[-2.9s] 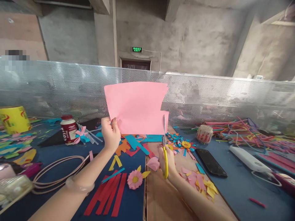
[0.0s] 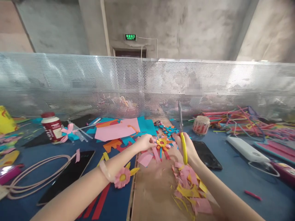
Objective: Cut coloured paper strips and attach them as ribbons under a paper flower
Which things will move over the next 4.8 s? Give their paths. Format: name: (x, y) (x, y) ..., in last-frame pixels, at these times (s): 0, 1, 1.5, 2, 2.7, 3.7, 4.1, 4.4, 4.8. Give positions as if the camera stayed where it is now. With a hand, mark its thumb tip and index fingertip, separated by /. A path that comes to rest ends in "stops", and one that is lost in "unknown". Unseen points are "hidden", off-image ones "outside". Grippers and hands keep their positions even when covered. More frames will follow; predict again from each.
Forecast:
pink paper strip: (155, 153) (144, 117) (145, 118) (146, 118) (146, 119) (144, 115) (133, 112) (137, 113) (140, 116)
left hand: (155, 145)/(152, 145) (136, 110)/(134, 113) (138, 112)/(136, 115) (138, 112)/(136, 115) (139, 112)/(136, 115) (137, 108)/(135, 110) (130, 105)/(128, 105) (129, 107)/(128, 108) (135, 109)/(134, 110)

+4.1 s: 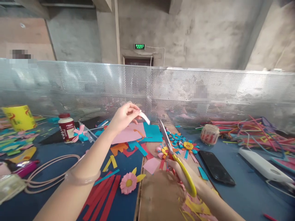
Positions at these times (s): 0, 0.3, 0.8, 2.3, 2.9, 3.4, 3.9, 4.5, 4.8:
scissors with yellow and red handles: (172, 154) (173, 154) (170, 157) (172, 157) (172, 157) (170, 158) (179, 153) (172, 154) (164, 164)
pink paper strip: (144, 117) (147, 118) (151, 122) (154, 123) (154, 123) (151, 122) (145, 130) (132, 154) (124, 156)
left hand: (141, 110)/(139, 110) (141, 113)/(139, 113) (146, 115)/(145, 115) (149, 117)/(148, 118) (149, 117)/(148, 117) (146, 115)/(145, 115) (142, 119)/(140, 121) (135, 143)/(138, 138) (129, 145)/(128, 142)
right hand: (167, 160)/(170, 166) (167, 156)/(168, 168) (165, 161)/(166, 165) (166, 160)/(164, 163) (168, 163)/(165, 164) (166, 163)/(166, 164) (174, 151)/(175, 156) (176, 155)/(177, 150) (171, 161)/(172, 157)

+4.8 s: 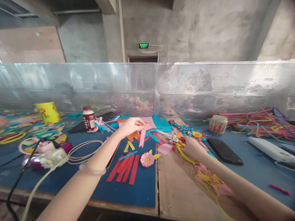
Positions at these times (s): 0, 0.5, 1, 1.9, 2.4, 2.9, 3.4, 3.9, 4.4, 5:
scissors with yellow and red handles: (178, 142) (173, 148) stops
pink paper strip: (142, 137) (122, 131) (123, 137) (131, 142) (132, 142) (133, 141) (135, 140) (136, 140) stops
narrow blue paper strip: (128, 155) (128, 155) (127, 157) (133, 142) (135, 142) (135, 141) (136, 138) (137, 138) stops
left hand: (147, 128)/(145, 126) (125, 124)/(124, 123) (127, 128)/(127, 123) (135, 133)/(137, 127) (135, 138)/(138, 126) (137, 138)/(138, 123) (138, 136)/(138, 124) (140, 137)/(139, 134) (141, 138)/(139, 134) (141, 140)/(140, 136)
right hand: (182, 145)/(183, 142) (176, 145)/(180, 146) (133, 157)/(133, 154) (137, 134)/(134, 130) (138, 134)/(134, 129) (137, 132)/(136, 124) (137, 131)/(140, 132) (138, 131)/(141, 132) (138, 130)/(141, 133) (138, 132)/(143, 135)

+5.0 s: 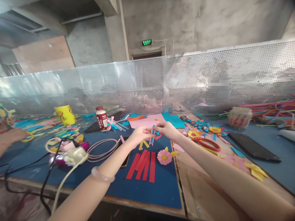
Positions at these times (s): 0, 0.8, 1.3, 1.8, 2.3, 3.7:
pink paper strip: (152, 137) (153, 136) (153, 135) (153, 134) (150, 132) (174, 157)
narrow blue paper strip: (153, 135) (154, 135) (154, 134) (154, 133) (150, 130) (173, 154)
left hand: (156, 136)/(154, 133) (158, 136)/(155, 134) (158, 136)/(155, 134) (156, 132)/(155, 133) (150, 130)/(150, 130) (153, 127)/(155, 135)
right hand: (152, 128)/(157, 132) (154, 124)/(155, 129) (153, 128)/(155, 131) (154, 127)/(156, 131) (161, 122)/(160, 125) (169, 140)/(171, 141)

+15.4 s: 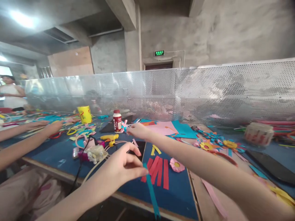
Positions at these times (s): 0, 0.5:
narrow blue paper strip: (152, 192) (220, 185)
left hand: (148, 174)/(139, 161) (212, 167)/(202, 159)
right hand: (135, 127)/(134, 134) (214, 176)/(219, 183)

